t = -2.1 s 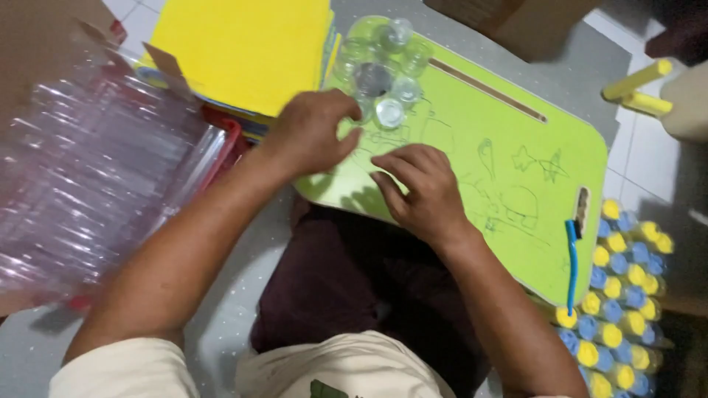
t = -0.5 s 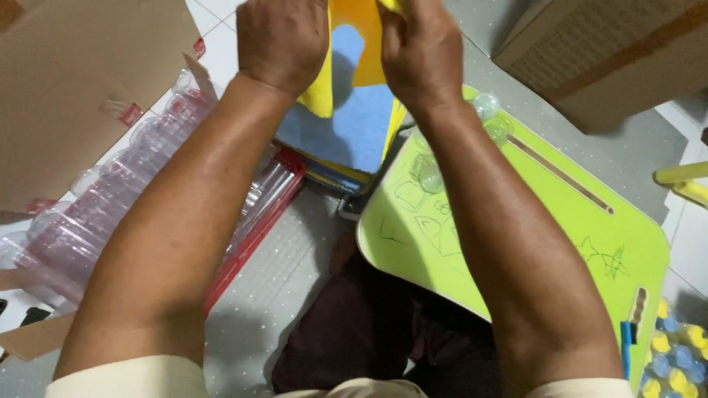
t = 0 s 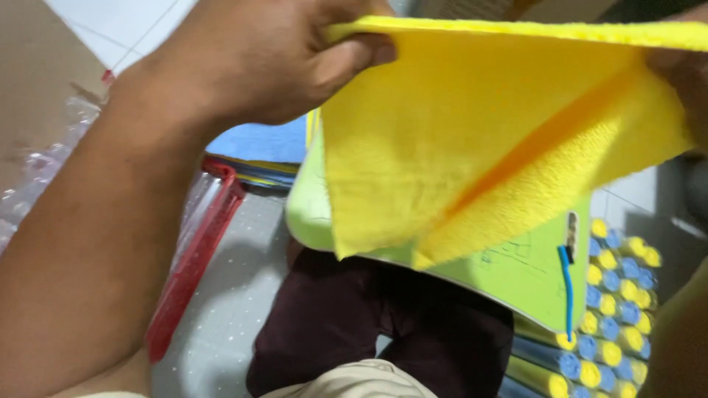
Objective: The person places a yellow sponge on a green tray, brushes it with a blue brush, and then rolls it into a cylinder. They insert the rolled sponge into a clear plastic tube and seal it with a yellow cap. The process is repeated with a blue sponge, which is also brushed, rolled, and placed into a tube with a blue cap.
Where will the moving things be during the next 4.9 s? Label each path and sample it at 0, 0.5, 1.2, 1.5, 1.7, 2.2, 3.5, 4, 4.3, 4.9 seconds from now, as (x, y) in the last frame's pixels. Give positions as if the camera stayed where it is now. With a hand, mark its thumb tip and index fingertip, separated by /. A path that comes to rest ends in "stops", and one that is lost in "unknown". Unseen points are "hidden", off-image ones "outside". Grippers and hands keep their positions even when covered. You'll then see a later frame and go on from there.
yellow sponge cloth: (487, 127) (615, 117) (489, 207) (482, 204) stops
blue brush: (568, 287) (568, 287) (568, 287) (562, 279) (582, 278) (421, 261) (462, 263) (506, 276) (558, 286) (496, 259)
left hand: (380, 50)/(384, 40) (539, 72)/(550, 62) (420, 256)/(418, 242) (404, 243)/(403, 225) (404, 245)/(404, 224) (400, 247)/(403, 220) (408, 240)/(408, 229) (402, 240)/(398, 231) (403, 236)/(400, 229) (405, 231)/(399, 223)
right hand: (645, 55)/(609, 76) outside (514, 299)/(514, 288) (554, 287)/(566, 283) (580, 288)/(585, 289) (420, 279)/(422, 257) (459, 286)/(459, 255) (504, 300)/(505, 274) (549, 312)/(557, 280) (497, 285)/(492, 257)

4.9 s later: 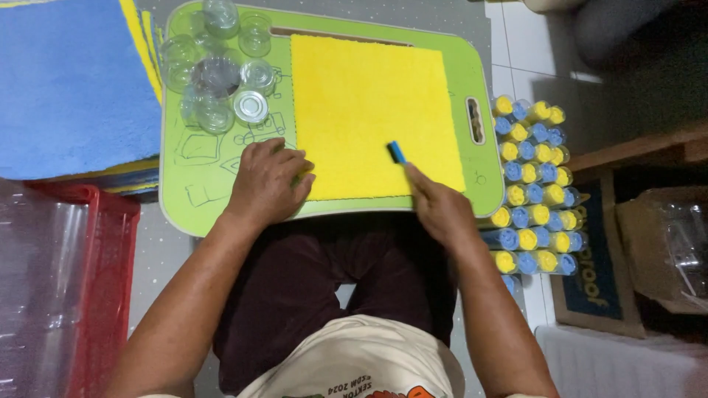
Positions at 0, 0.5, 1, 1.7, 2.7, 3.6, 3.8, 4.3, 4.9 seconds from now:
blue brush: (407, 169) (359, 154) (439, 159) (334, 132) (370, 122) (330, 107) (396, 114) (377, 94) (435, 109)
left hand: (313, 176)/(307, 171) (313, 165)/(312, 158) (312, 167)/(309, 158) (314, 151)/(306, 141) (308, 141)/(305, 126) (303, 132)/(307, 114) (305, 132)/(307, 116) (309, 119)/(309, 106) (308, 122)/(307, 105)
right hand: (417, 194)/(407, 169) (371, 181)/(359, 151) (444, 182)/(437, 157) (348, 154)/(331, 130) (381, 142)/(369, 122) (344, 129)/(331, 109) (405, 138)/(395, 116) (390, 126)/(381, 98) (437, 134)/(432, 111)

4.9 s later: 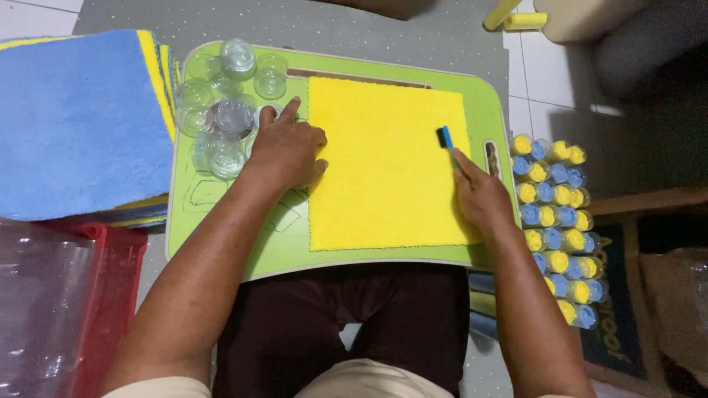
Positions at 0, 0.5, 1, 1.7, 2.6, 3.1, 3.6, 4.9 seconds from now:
yellow sponge cloth: (392, 165) (392, 165) (392, 165) (392, 165) (392, 165) (392, 165) (392, 165) (381, 181)
blue brush: (454, 154) (349, 121) (455, 140) (362, 114) (384, 99) (504, 134) (496, 218) (493, 227)
left hand: (322, 164)/(321, 145) (329, 147)/(324, 123) (328, 147)/(320, 126) (328, 142)/(321, 122) (333, 123)/(322, 104) (331, 124)/(332, 99) (345, 264)/(342, 231) (313, 267)/(308, 262)
right hand: (454, 179)/(450, 155) (360, 147)/(347, 121) (458, 167)/(450, 141) (369, 140)/(353, 116) (385, 126)/(370, 105) (498, 152)/(496, 128) (489, 233)/(487, 212) (443, 264)/(442, 255)

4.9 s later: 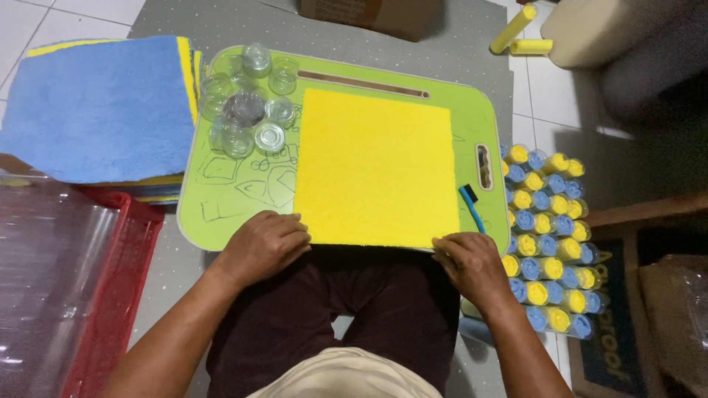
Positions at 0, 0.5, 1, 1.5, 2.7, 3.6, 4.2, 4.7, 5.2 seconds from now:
yellow sponge cloth: (376, 169) (377, 164) (384, 138) (380, 140) (381, 144) (401, 162) stops
left hand: (309, 245)/(305, 241) (311, 224)/(304, 226) (322, 90)/(313, 94) (317, 91)/(315, 93) (365, 154)/(351, 130) (424, 144)/(413, 115) (420, 136)/(405, 102) (417, 132)/(404, 99) (233, 193)/(228, 175)
right hand: (434, 256)/(434, 248) (452, 232)/(451, 229) (456, 115)/(455, 111) (437, 116)/(437, 110) (440, 126)/(438, 115) (423, 222)/(422, 215) (364, 217)/(358, 191) (365, 219)/(365, 187) (226, 247)/(219, 237)

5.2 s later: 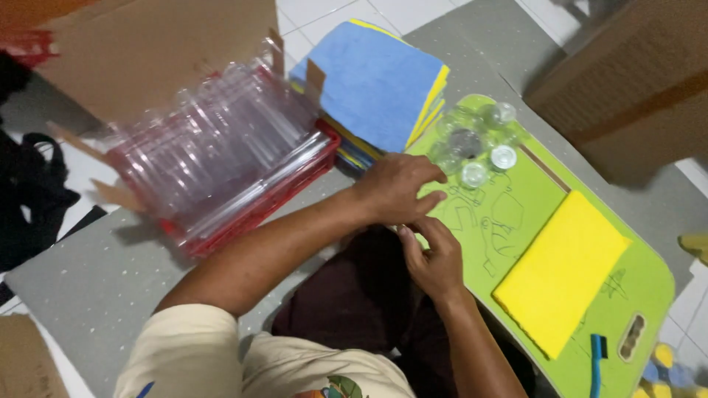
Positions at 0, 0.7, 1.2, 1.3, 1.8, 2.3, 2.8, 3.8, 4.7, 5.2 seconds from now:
yellow sponge cloth: (563, 273) (563, 273) (563, 273) (563, 273) (563, 273) (563, 273) (549, 276) (561, 261) stops
clear plastic tube: hidden (239, 120) (304, 116) (373, 138) (511, 237) (516, 227) (520, 216) stops
left hand: (440, 196)/(442, 181) (225, 86)/(222, 77) (311, 74)/(305, 45) (389, 106)/(387, 67) (534, 234)/(542, 198) (528, 260)/(560, 236) (468, 313)/(501, 300) (559, 264)/(550, 237) (555, 255)/(561, 233) (562, 272)/(565, 267)
right hand: (400, 227)/(401, 216) (268, 176)/(271, 148) (324, 201)/(331, 166) (371, 226)/(383, 194) (457, 276)/(488, 256) (498, 314)/(525, 296) (512, 353)/(526, 325) (586, 278)/(579, 279) (593, 274)/(584, 277) (581, 275)/(583, 279)

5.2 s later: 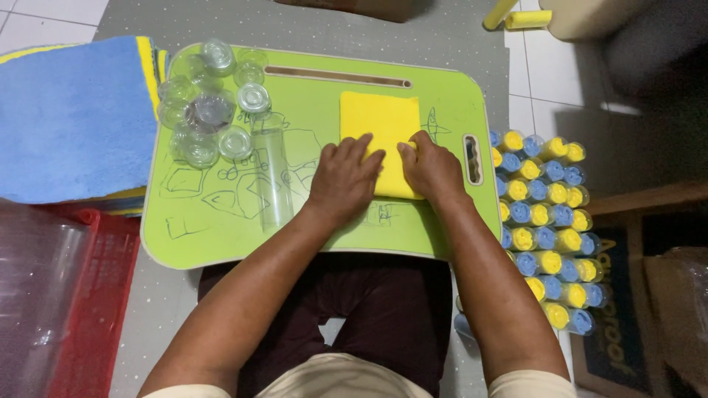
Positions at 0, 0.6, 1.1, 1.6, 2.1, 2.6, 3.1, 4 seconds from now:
yellow sponge cloth: (382, 146) (381, 145) (382, 148) (384, 148) (374, 162) stops
left hand: (378, 166)/(382, 155) (382, 177)/(379, 156) (396, 182)/(392, 165) (397, 181)/(394, 164) (380, 182)/(376, 178) (348, 176)/(351, 171) (348, 198)/(343, 184) (350, 175)/(351, 172)
right hand: (401, 149)/(410, 147) (373, 178)/(387, 154) (389, 113)/(391, 89) (386, 116)/(391, 105) (394, 173)/(384, 162) (388, 189)/(386, 171) (381, 212)/(380, 182) (389, 178)/(384, 168)

